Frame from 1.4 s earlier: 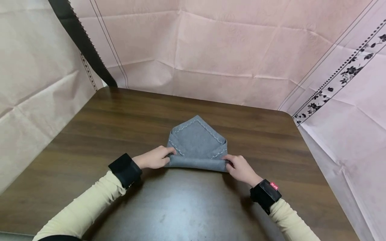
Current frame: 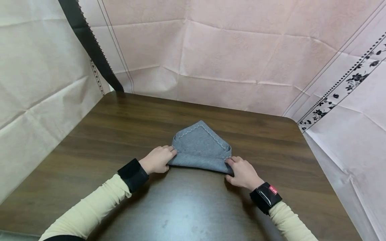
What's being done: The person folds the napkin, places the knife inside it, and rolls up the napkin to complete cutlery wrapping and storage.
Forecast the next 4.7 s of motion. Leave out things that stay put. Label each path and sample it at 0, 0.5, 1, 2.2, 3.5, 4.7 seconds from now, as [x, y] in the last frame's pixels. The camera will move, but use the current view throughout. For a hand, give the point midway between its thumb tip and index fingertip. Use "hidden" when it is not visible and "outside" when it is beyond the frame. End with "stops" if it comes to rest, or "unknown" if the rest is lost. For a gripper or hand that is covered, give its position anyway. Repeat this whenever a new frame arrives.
gray cloth napkin: [201, 149] [202, 157] [202, 154] [201, 159] [202, 165] [203, 153]
left hand: [171, 161] [171, 161] [173, 150] [176, 159] [179, 157] [194, 155]
right hand: [224, 168] [230, 171] [231, 159] [226, 168] [221, 163] [206, 156]

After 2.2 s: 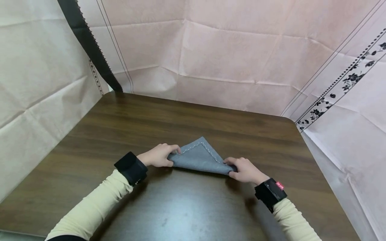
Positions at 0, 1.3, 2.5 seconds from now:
left hand: [175, 158] [179, 156] [194, 154]
right hand: [225, 167] [220, 162] [206, 156]

